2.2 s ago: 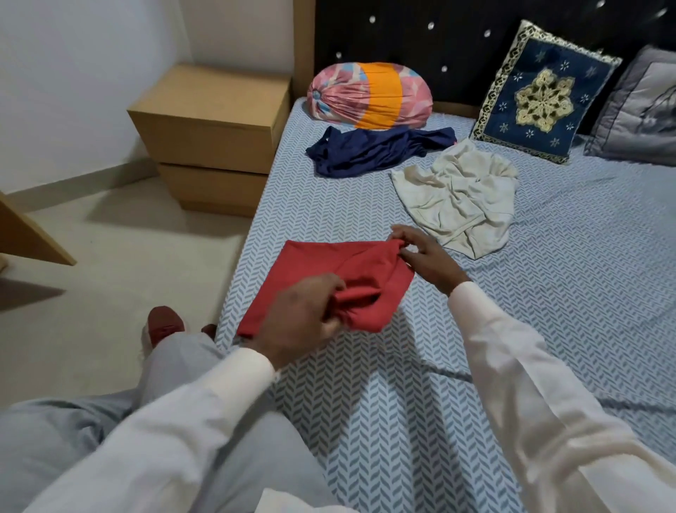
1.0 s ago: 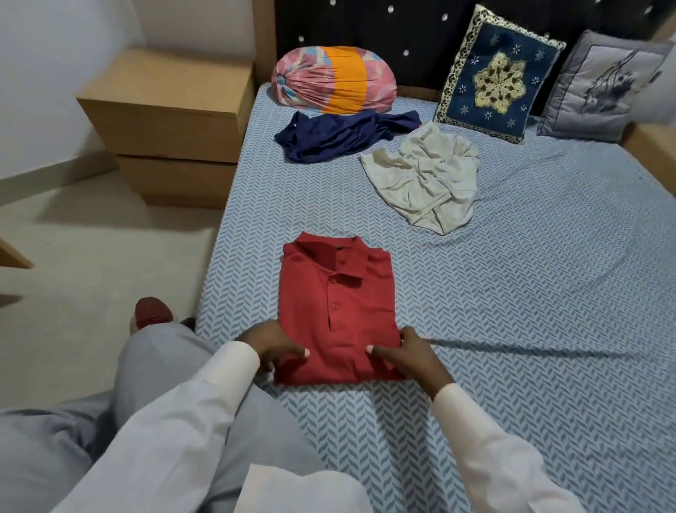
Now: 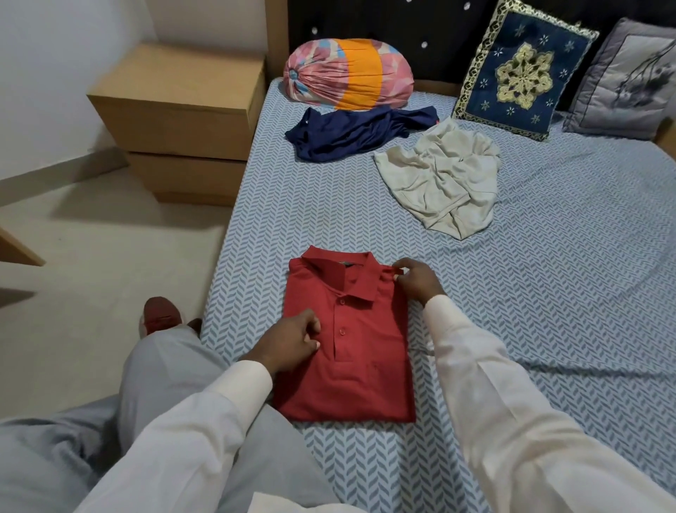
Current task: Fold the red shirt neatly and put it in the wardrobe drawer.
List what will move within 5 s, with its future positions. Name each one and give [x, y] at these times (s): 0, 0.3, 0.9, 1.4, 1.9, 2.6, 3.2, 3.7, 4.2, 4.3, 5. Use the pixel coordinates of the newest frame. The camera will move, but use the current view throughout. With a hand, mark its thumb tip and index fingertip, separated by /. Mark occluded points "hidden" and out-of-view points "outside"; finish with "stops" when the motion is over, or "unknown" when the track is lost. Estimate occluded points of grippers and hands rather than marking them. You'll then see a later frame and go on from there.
red polo shirt: [346, 341] [346, 340] [359, 346] [349, 348] [360, 347] [346, 337] stops
left hand: [315, 344]/[316, 334] [318, 341]/[317, 334] [391, 272]/[386, 265] [388, 254]/[385, 253] [390, 256]/[390, 254] [303, 230]/[301, 230] [311, 271]/[307, 264] [319, 256]/[303, 252] [315, 257]/[304, 253] [313, 253]/[304, 254] [307, 341]/[285, 350]
right hand: [395, 279]/[391, 272] [394, 282]/[396, 277] [389, 317]/[401, 317] [385, 299]/[395, 297] [396, 302]/[400, 312] [375, 252]/[371, 247] [327, 272]/[336, 265] [366, 254]/[362, 249] [372, 264]/[363, 258] [377, 265]/[365, 263] [381, 342]/[405, 335]

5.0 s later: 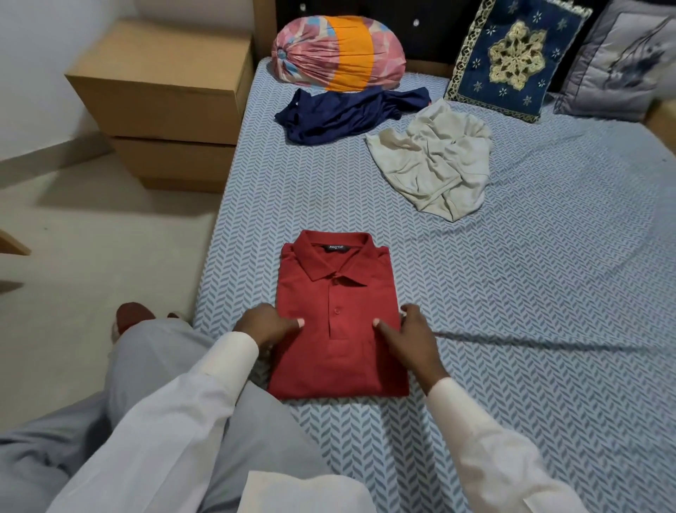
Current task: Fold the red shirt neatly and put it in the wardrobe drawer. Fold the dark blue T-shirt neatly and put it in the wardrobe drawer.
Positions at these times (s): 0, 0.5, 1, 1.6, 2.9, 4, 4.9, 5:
red polo shirt: [338, 317] [339, 320] [329, 312] [161, 225] hidden hidden hidden hidden
left hand: [302, 322]/[279, 332] [300, 310]/[288, 265] [296, 292]/[295, 253] [142, 212]/[159, 169] unknown
right hand: [375, 322]/[398, 316] [378, 311]/[374, 280] [368, 304]/[370, 263] [230, 238]/[251, 184] unknown

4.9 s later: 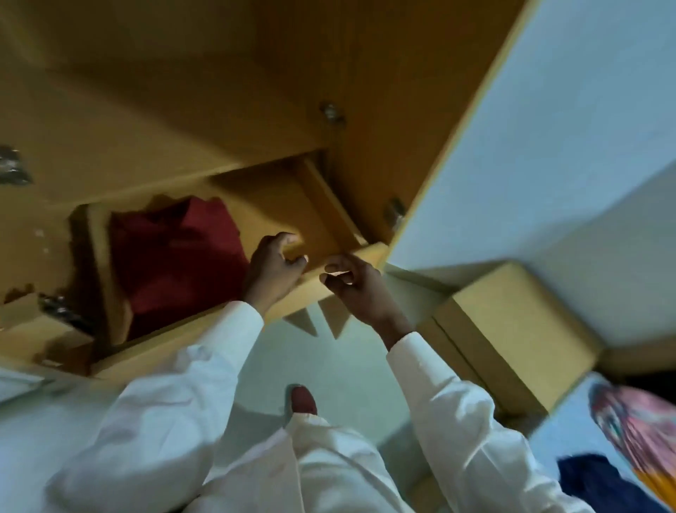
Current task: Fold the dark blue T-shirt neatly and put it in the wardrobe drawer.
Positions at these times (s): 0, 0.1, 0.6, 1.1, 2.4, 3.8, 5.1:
dark blue T-shirt: [602, 487] [602, 487] [602, 487] [602, 487] outside outside outside
left hand: [305, 258]/[300, 241] [335, 292]/[336, 274] outside/[425, 497] outside outside outside outside
right hand: [323, 280]/[325, 266] [352, 321]/[352, 305] outside outside outside outside outside

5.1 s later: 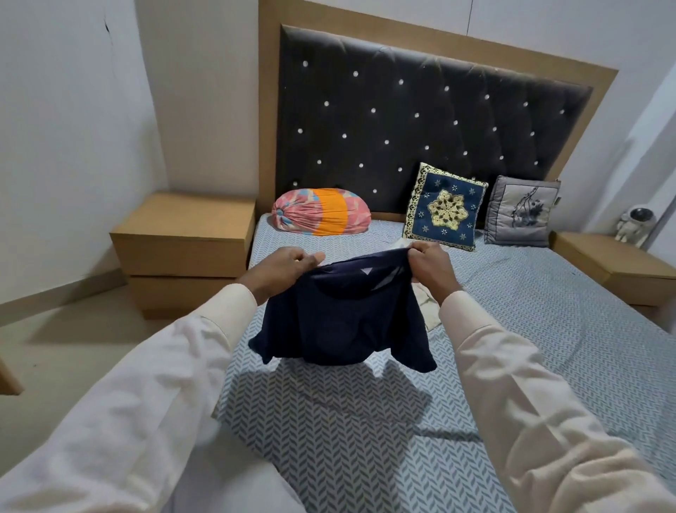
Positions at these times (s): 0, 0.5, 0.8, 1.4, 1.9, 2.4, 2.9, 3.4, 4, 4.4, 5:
dark blue T-shirt: [343, 315] [350, 327] [355, 317] [369, 309] [352, 327] [362, 294] [334, 367] [331, 342] [321, 364] [335, 348] [353, 352]
left hand: [327, 253]/[315, 272] [356, 262]/[349, 267] [335, 278]/[336, 272] [358, 281]/[348, 277] [362, 273]/[369, 252] [335, 257]/[343, 257] [350, 285]/[353, 296] [309, 286]/[309, 285] [329, 290]/[329, 291] [317, 314]/[315, 306] [259, 305]/[261, 308]
right hand: [414, 258]/[405, 264] [355, 285]/[343, 247] [357, 268]/[354, 254] [432, 220]/[443, 249] [362, 281]/[361, 279] [398, 230]/[396, 242] [350, 299]/[322, 265] [359, 275]/[363, 272] [329, 305]/[320, 281] [370, 264]/[355, 274] [396, 315]/[415, 323]

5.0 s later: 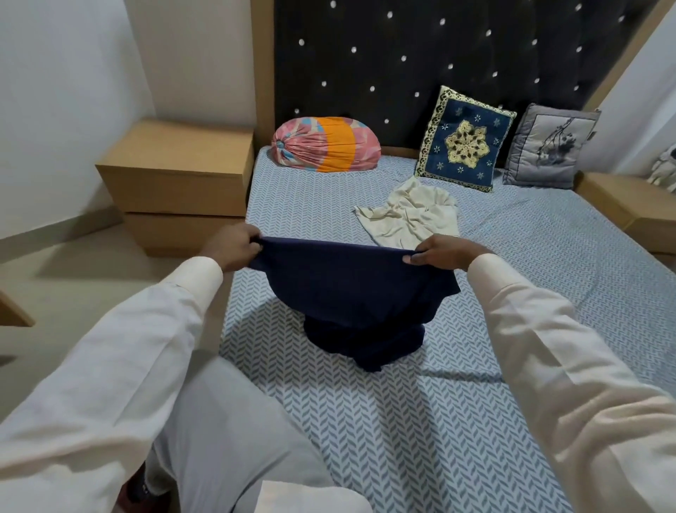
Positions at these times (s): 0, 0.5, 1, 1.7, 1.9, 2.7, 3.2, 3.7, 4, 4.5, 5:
dark blue T-shirt: [357, 296] [348, 320] [349, 314] [347, 315] [350, 308] [360, 279] [385, 142] [369, 275] [376, 309] [386, 343] [386, 343]
left hand: [257, 246]/[260, 249] [314, 280]/[327, 266] [302, 261]/[301, 246] [311, 261]/[316, 254] [281, 233]/[291, 227] [262, 211]/[272, 210] [238, 76]/[245, 81] [251, 336]/[261, 333] [278, 375]/[278, 360] [266, 432]/[264, 419] [327, 393]/[332, 356]
right hand: [404, 259]/[424, 268] [327, 290]/[313, 267] [333, 252]/[334, 258] [329, 253]/[332, 262] [353, 277]/[358, 261] [426, 245]/[417, 247] [503, 132]/[499, 114] [474, 315]/[470, 311] [494, 361]/[489, 351] [513, 397]/[514, 392] [530, 423]/[548, 435]

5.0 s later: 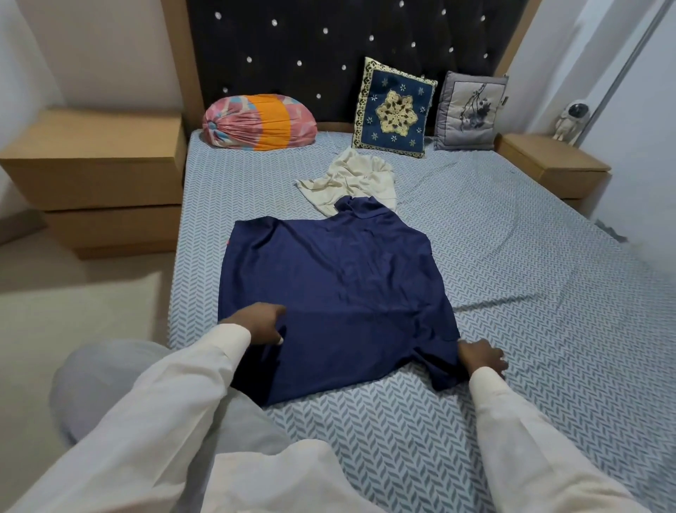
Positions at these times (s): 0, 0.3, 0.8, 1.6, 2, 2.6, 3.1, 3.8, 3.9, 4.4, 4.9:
dark blue T-shirt: [336, 296] [330, 293] [333, 296] [334, 292] [333, 291] [333, 296] [327, 304] [317, 293] [316, 292] [317, 292] [334, 293]
left hand: [281, 343]/[284, 313] [299, 372]/[309, 322] [298, 372]/[309, 322] [299, 373]/[308, 322] [300, 372]/[308, 321] [292, 362]/[295, 325] [244, 270]/[241, 263] [248, 232]/[251, 224] [247, 228]/[243, 227] [235, 229]/[223, 228] [223, 267]/[217, 268]
right hand: [464, 339]/[479, 348] [427, 337]/[437, 337] [471, 333]/[475, 328] [476, 336]/[481, 325] [500, 345]/[504, 337] [433, 377]/[443, 373] [318, 265]/[322, 261] [332, 238]/[329, 223] [332, 238]/[329, 223] [331, 229]/[325, 218] [305, 277]/[300, 258]

